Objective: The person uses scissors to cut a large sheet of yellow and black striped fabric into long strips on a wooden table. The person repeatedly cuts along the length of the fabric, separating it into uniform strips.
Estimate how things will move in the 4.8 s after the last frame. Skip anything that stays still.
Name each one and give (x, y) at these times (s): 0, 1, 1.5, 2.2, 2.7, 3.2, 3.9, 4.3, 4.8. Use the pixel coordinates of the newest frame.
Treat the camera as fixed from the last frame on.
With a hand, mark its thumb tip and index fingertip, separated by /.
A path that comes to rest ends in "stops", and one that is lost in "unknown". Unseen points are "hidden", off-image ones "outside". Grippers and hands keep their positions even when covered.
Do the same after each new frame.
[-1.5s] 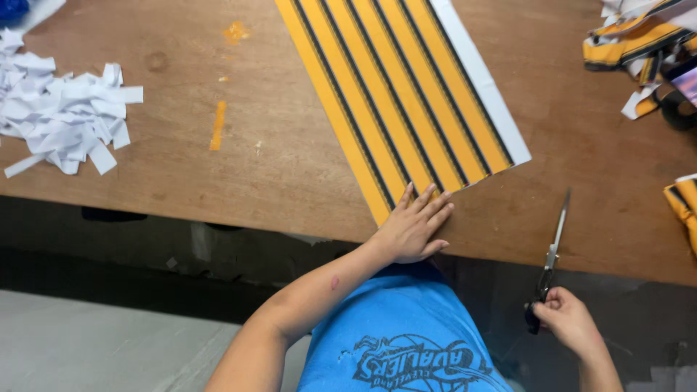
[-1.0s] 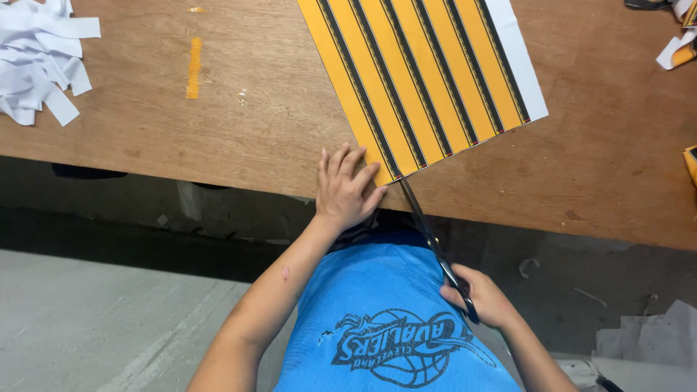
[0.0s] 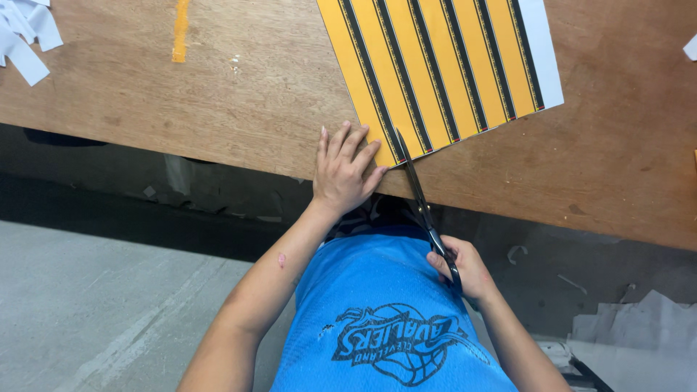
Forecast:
large black-handled scissors: (424, 210) (420, 183) (421, 185) (407, 147) (398, 110) (394, 106) (376, 99) (374, 92) (372, 85)
left hand: (383, 170)/(376, 144) (386, 166)/(373, 136) (388, 166)/(375, 135) (388, 164)/(374, 132) (387, 161)/(375, 131) (386, 159)/(374, 129) (351, 93)/(327, 42) (350, 87)/(328, 35) (352, 81)/(328, 28)
right hand: (426, 255)/(437, 263) (422, 225)/(432, 235) (421, 226)/(437, 238) (406, 189)/(417, 203) (405, 153)/(418, 174) (394, 152)/(410, 167) (384, 143)/(396, 164) (380, 135)/(392, 155) (374, 126)/(386, 144)

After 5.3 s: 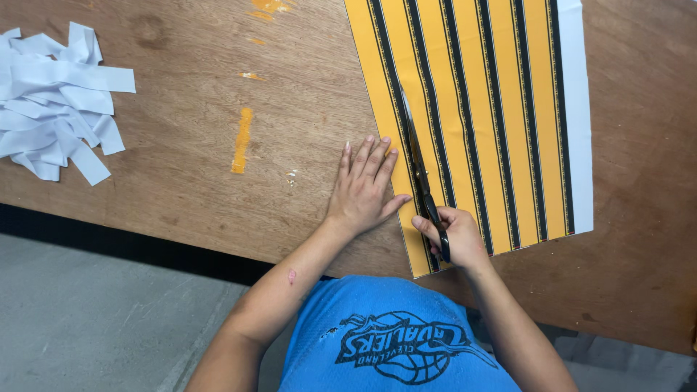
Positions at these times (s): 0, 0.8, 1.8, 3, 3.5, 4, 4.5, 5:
large black-handled scissors: (419, 174) (414, 135) (407, 102) (396, 32) (391, 19) outside outside outside
left hand: (406, 199)/(393, 150) (407, 196)/(392, 147) (398, 162)/(389, 116) (373, 32)/outside (373, 33)/outside (375, 31)/outside stops
right hand: (415, 220)/(426, 234) (410, 179)/(418, 194) (402, 143)/(415, 164) (392, 69)/(405, 102) (382, 61)/(397, 88) (385, 29)/(399, 64) (376, 24)/(393, 55) outside/(392, 19)

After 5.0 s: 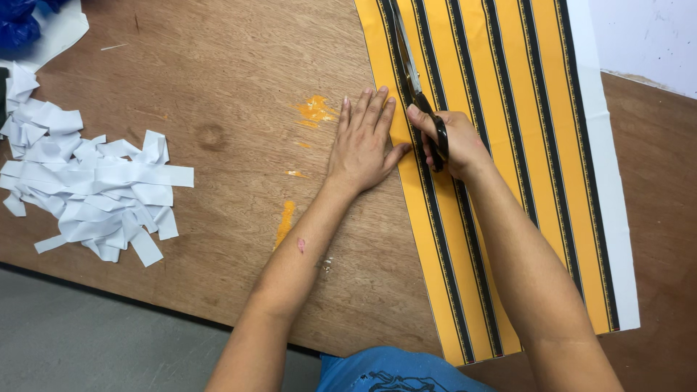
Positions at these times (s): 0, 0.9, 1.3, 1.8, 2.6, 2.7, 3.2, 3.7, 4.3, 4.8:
large black-handled scissors: (415, 79) (406, 52) (403, 47) (401, 25) (412, 28) (439, 67) (679, 367) (691, 381) outside outside
yellow and black striped fabric sheet: (494, 155) (494, 155) (494, 155) (494, 155) (494, 155) (494, 155) (494, 155) (494, 155) (494, 155) (503, 127)
narrow yellow and black fabric strip: hidden hidden hidden hidden (415, 158) (415, 158) (414, 258) (403, 253) outside hidden
left hand: (409, 146)/(390, 97) (410, 145)/(390, 96) (410, 144)/(390, 95) (411, 141)/(390, 92) (410, 148)/(393, 98) (408, 150)/(395, 108) (395, 253)/(392, 247) (384, 245)/(386, 237) outside (487, 337)/(503, 306)
right hand: (411, 110)/(426, 140) (399, 82)/(419, 114) (397, 75)/(418, 108) (391, 61)/(409, 90) (399, 61)/(417, 90) (432, 112)/(445, 139) (616, 372)/(613, 390) (627, 380)/outside (639, 386)/outside (634, 385)/outside

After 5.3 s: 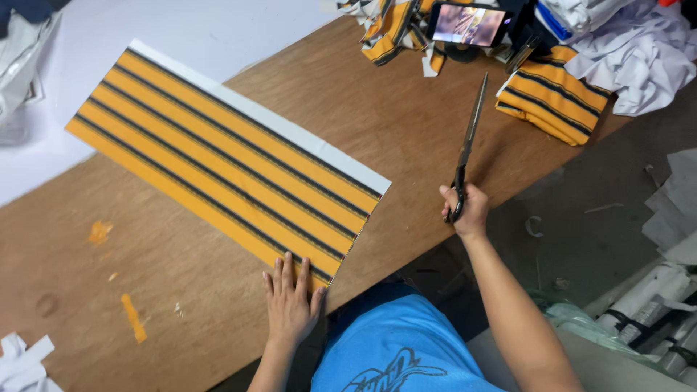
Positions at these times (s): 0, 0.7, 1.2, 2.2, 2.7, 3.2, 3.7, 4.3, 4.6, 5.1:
large black-handled scissors: (465, 152) (464, 160) (420, 229) (353, 287) (357, 283) (340, 276) (337, 272) (320, 263) (312, 259) (304, 256)
yellow and black striped fabric sheet: (234, 163) (258, 173) (268, 192) (288, 198) stops
left hand: (323, 289)/(305, 260) (357, 258)/(340, 228) (342, 262)/(328, 237) (296, 283)/(274, 265) stops
right hand: (444, 190)/(449, 199) (448, 191)/(453, 197) (432, 271)/(439, 272) (374, 323)/(389, 318) (380, 322)/(399, 321) (359, 306)/(377, 307) (353, 303)/(374, 304) (337, 289)/(356, 292) (327, 286)/(348, 289) (320, 281)/(340, 285)

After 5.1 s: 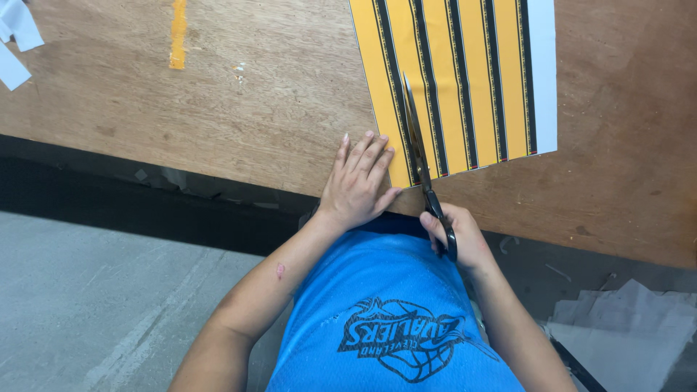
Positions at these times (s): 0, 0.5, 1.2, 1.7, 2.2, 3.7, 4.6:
large black-handled scissors: (424, 171) (416, 143) (408, 152) (407, 137) (406, 110) (407, 46) outside
left hand: (398, 190)/(388, 147) (398, 189)/(388, 146) (382, 139)/(371, 85) (385, 134)/(373, 80) (390, 130)/(377, 75) (391, 126)/(378, 71) (392, 122)/(380, 66)
right hand: (422, 214)/(430, 231) (412, 188)/(417, 201) (406, 184)/(415, 203) (404, 175)/(413, 194) (403, 154)/(410, 175) (399, 93)/(408, 117) (398, 43)/(408, 77)

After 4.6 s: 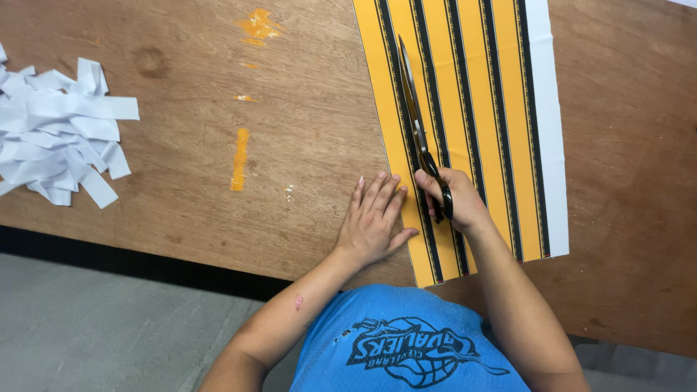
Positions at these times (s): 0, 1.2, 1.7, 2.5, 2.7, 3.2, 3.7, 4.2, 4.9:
large black-handled scissors: (420, 134) (410, 85) (409, 83) (404, 44) (405, 30) (403, 11) (405, 1) (403, 2) outside
left hand: (414, 233)/(402, 187) (388, 68)/(373, 14) (388, 64)/(372, 9) (389, 60)/(371, 2) (391, 59)/(370, 3) (392, 59)/(371, 3) stops
right hand: (417, 173)/(426, 196) (406, 119)/(418, 148) (400, 118)/(413, 144) (394, 85)/(411, 111) (399, 65)/(412, 99) (401, 46)/(411, 80) (406, 35)/(415, 73) (397, 38)/(408, 72) (393, 6)/(410, 41)

